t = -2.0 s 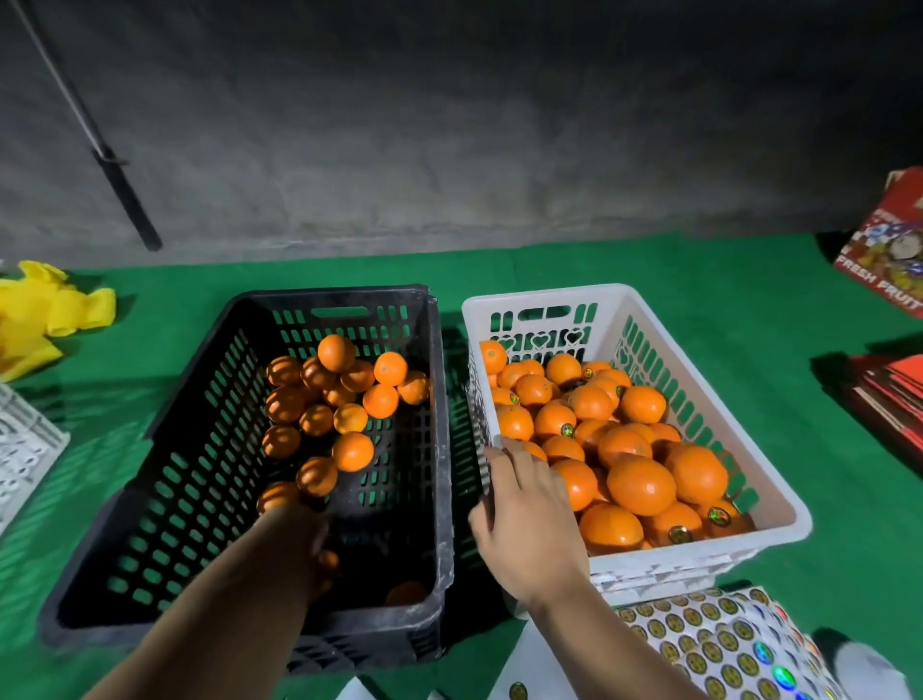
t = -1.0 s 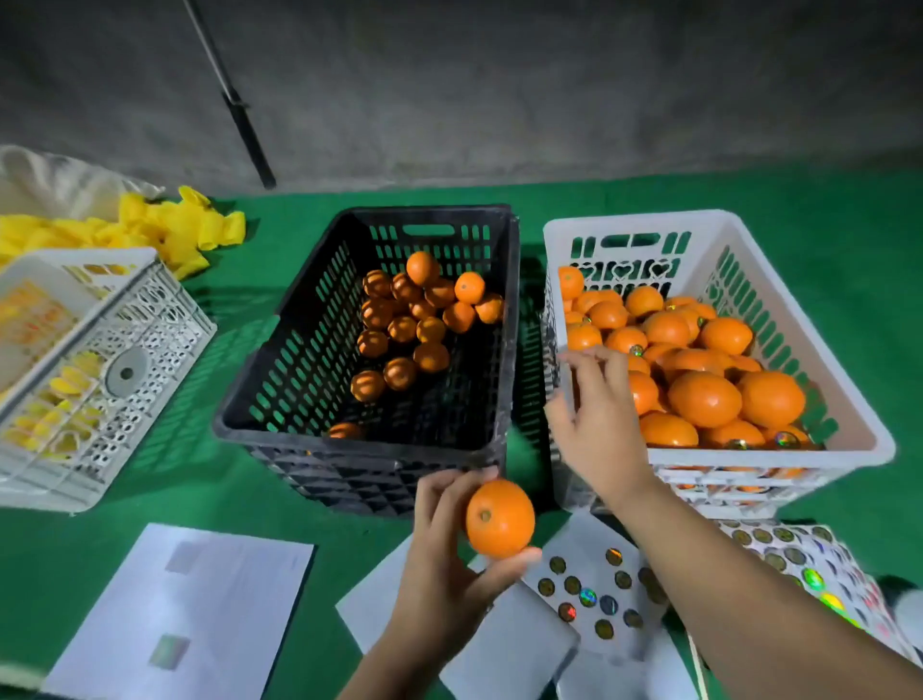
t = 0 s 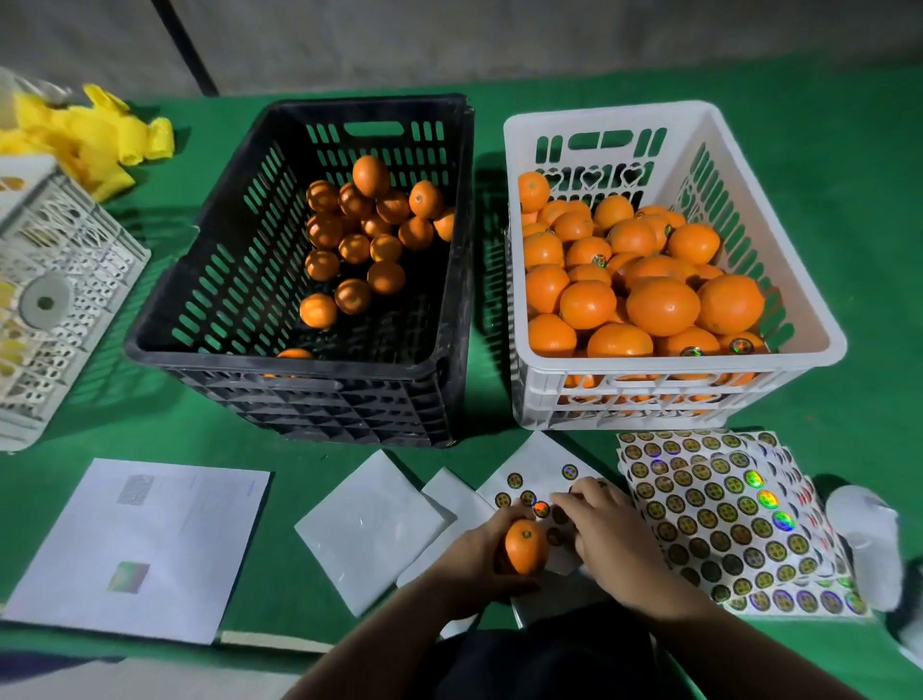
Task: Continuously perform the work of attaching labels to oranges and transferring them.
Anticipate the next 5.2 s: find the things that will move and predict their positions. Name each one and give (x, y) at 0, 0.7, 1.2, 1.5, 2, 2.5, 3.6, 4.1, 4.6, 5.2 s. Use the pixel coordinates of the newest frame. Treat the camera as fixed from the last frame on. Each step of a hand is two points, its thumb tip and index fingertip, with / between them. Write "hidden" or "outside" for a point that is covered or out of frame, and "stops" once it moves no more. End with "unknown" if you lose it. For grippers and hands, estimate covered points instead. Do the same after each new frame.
orange: (525, 546) (526, 546) (527, 541) (523, 537) (508, 506) (524, 492) (547, 202) stops
orange: (294, 355) (294, 355) (294, 355) (294, 355) (294, 355) (294, 355) (294, 355) (328, 348) (360, 341) (514, 473)
round holographic sticker: hidden (569, 469) (607, 439) (526, 515) hidden hidden hidden hidden hidden hidden
left hand: (536, 581)/(534, 513) (539, 578)/(530, 508) (543, 572)/(531, 504) (550, 568)/(533, 504) (539, 526)/(513, 489) (509, 464)/(537, 483) (393, 326)/(401, 322) unknown
right hand: (579, 529)/(552, 489) (576, 478)/(574, 475) (610, 445)/(607, 443) (540, 534)/(532, 516) (536, 531)/(527, 512) (521, 489)/(518, 458) (490, 312)/(509, 260) (508, 316)/(514, 259) (508, 314)/(519, 259) (582, 429)/(585, 389)

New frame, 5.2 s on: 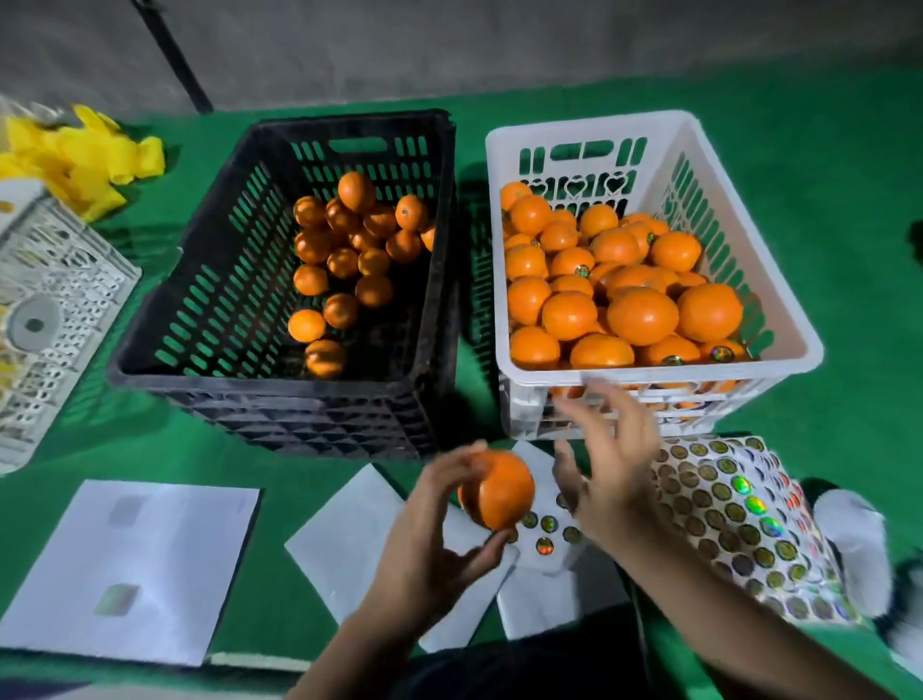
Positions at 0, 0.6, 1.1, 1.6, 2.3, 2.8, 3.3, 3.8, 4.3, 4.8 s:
orange: (496, 488) (537, 534) (539, 537) (538, 535) (537, 533) (538, 534) (539, 537) (518, 497) (523, 502) (532, 505)
round holographic sticker: hidden hidden (590, 501) (591, 503) (592, 496) (585, 497) (629, 471) (554, 499) hidden hidden
left hand: (512, 533)/(486, 461) (551, 571)/(539, 506) (553, 576)/(540, 509) (553, 573)/(539, 508) (550, 571)/(535, 506) (554, 572)/(537, 508) (553, 575)/(540, 508) (551, 521)/(521, 463) (536, 486)/(536, 459) (543, 494)/(550, 466)
right hand: (564, 441)/(566, 401) (590, 516)/(582, 493) (596, 528)/(590, 495) (590, 517)/(588, 504) (580, 497)/(586, 496) (595, 511)/(595, 508) (622, 474)/(628, 477) (562, 501)/(562, 498) (550, 507)/(533, 506) (561, 528)/(554, 539)

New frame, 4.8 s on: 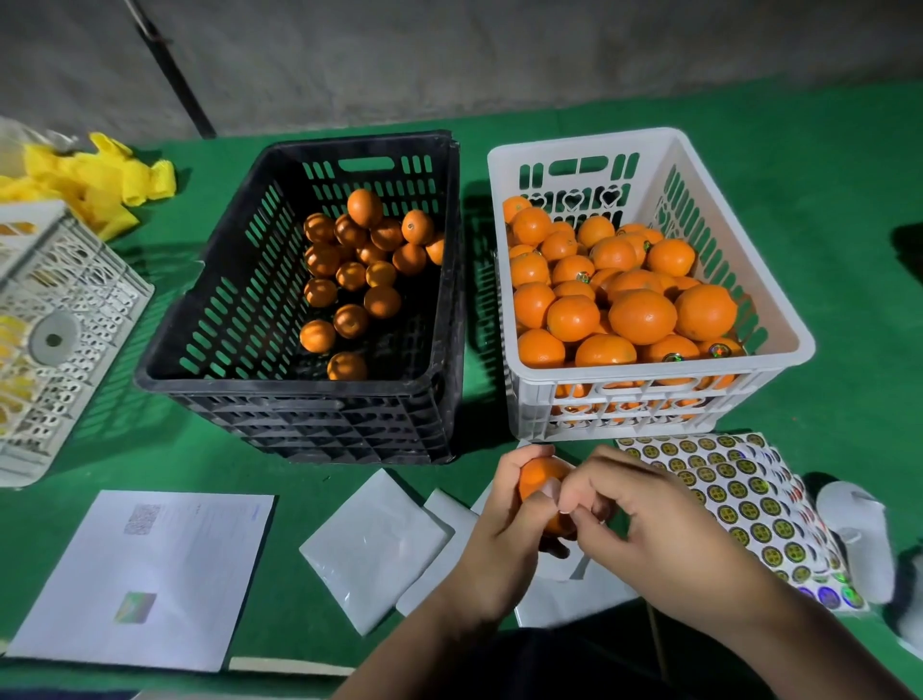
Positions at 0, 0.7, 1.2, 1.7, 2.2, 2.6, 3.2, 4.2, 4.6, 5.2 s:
orange: (547, 492) (532, 502) (582, 451) (619, 346) (614, 246) (614, 228) hidden hidden hidden hidden
orange: (346, 368) (346, 368) (346, 368) (346, 368) (346, 368) (346, 368) (346, 368) (346, 368) (346, 368) (369, 336)
left hand: (556, 483)/(561, 457) (532, 482)/(543, 477) (573, 430)/(580, 409) (614, 352)/(609, 306) (587, 324)/(557, 253) (594, 317)/(584, 273) (547, 335)/(551, 297) (467, 249)/(477, 238) (378, 318)/(379, 314) (370, 318)/(375, 299)
right hand: (575, 513)/(570, 521) (604, 549)/(593, 550) (566, 447)/(592, 355) (592, 330)/(652, 252) (592, 232)/(660, 150) (595, 301)/(609, 205) (660, 336)/(664, 239) (465, 295)/(493, 220) (370, 322)/(380, 224) (370, 327)/(373, 240)

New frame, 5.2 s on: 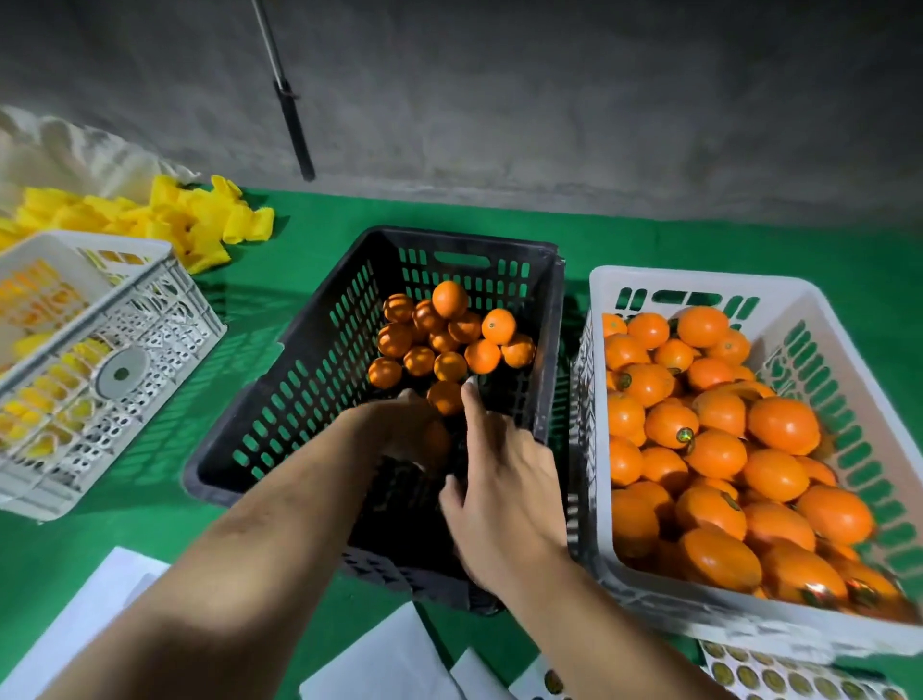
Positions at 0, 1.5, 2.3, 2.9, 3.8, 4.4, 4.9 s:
orange: (430, 442) (575, 494) (572, 493) (704, 457) (666, 458) stops
orange: (411, 413) (411, 413) (411, 413) (411, 413) (411, 413) (460, 409) (518, 404)
left hand: (441, 439)/(447, 411) (627, 583)/(588, 465) (607, 570)/(587, 470) (614, 550)/(591, 471) (508, 436)/(515, 424) unknown
right hand: (448, 474)/(473, 380) (602, 524)/(620, 471) (588, 496)/(572, 469) (673, 477)/(707, 439) (662, 526)/(687, 479) (661, 532)/(693, 466) (664, 527)/(694, 474)

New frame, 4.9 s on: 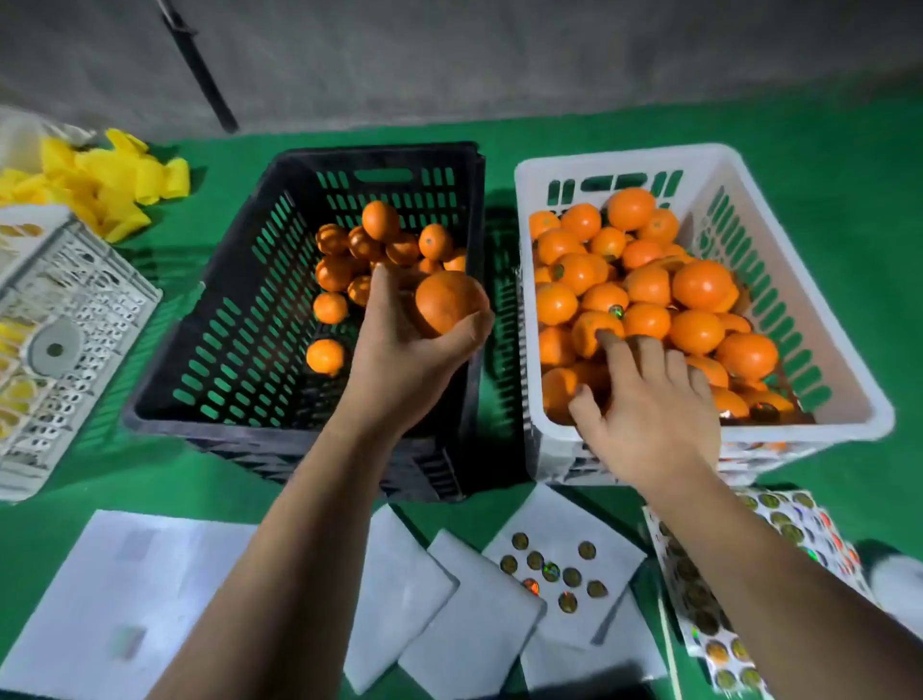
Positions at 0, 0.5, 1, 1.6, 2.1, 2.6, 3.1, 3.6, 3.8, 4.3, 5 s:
orange: (448, 303) (550, 595) (540, 609) (539, 607) (545, 550) (559, 563) (584, 557) (573, 575) (574, 573) (604, 474) (672, 334)
round holographic sticker: (587, 550) (587, 552) (586, 554) (602, 547) (599, 552) (580, 570) (593, 565) (577, 577) (581, 575) (614, 481) hidden
left hand: (490, 309)/(439, 273) (581, 641)/(550, 566) (563, 658)/(542, 581) (567, 656)/(546, 576) (582, 599)/(550, 516) (601, 622)/(577, 522) (610, 632)/(602, 517) (565, 543)/(589, 555) (560, 536)/(599, 553) (534, 523)/(536, 471) (433, 389)/(438, 406)
right hand: (585, 384)/(613, 336) (578, 574)/(572, 541) (585, 561)/(585, 551) (610, 542)/(611, 550) (599, 552)/(601, 565) (575, 570)/(602, 589) (561, 565)/(547, 527) (599, 533)/(550, 549) (572, 525)/(543, 537) (615, 445)/(596, 450) (489, 373)/(506, 325)

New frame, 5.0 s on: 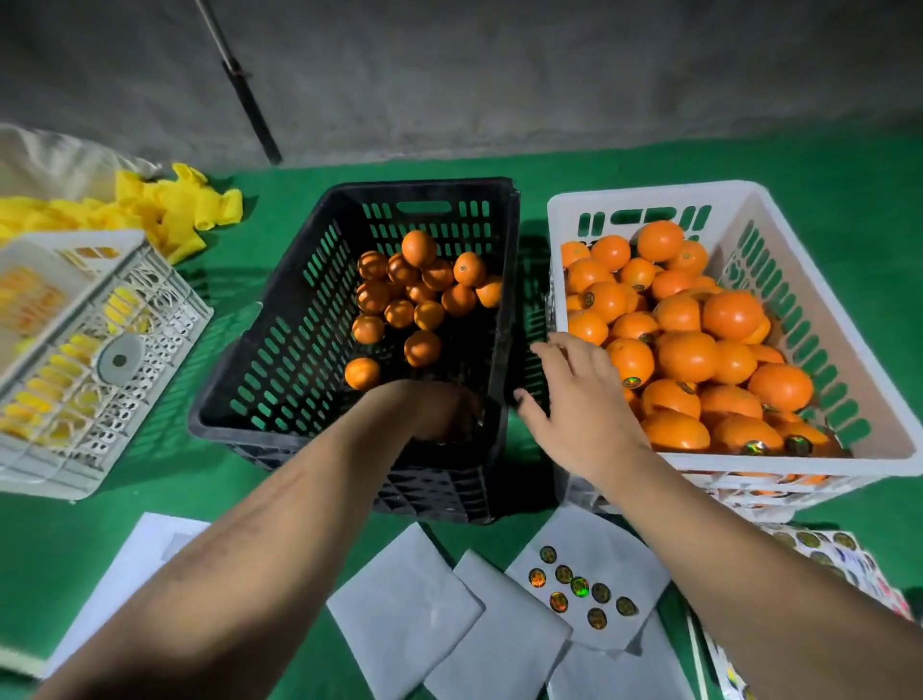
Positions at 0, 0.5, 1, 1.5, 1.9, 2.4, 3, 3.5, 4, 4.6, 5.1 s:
orange: hidden hidden (461, 371) (572, 593) (573, 619) (572, 633) stops
left hand: (468, 408)/(472, 425) (451, 451)/(457, 462) (472, 409)/(459, 338) (594, 643)/(569, 559) (590, 655)/(568, 573) (583, 684)/(568, 596) (586, 686)/(564, 597) stops
right hand: (523, 394)/(539, 349) (529, 399)/(538, 353) (530, 399)/(539, 350) (555, 464)/(545, 427) (617, 607)/(599, 572) (598, 606)/(574, 560) (596, 597)/(572, 565) (600, 623)/(578, 579) (623, 637)/(603, 598) (603, 613)/(583, 587) (588, 580)/(599, 576)

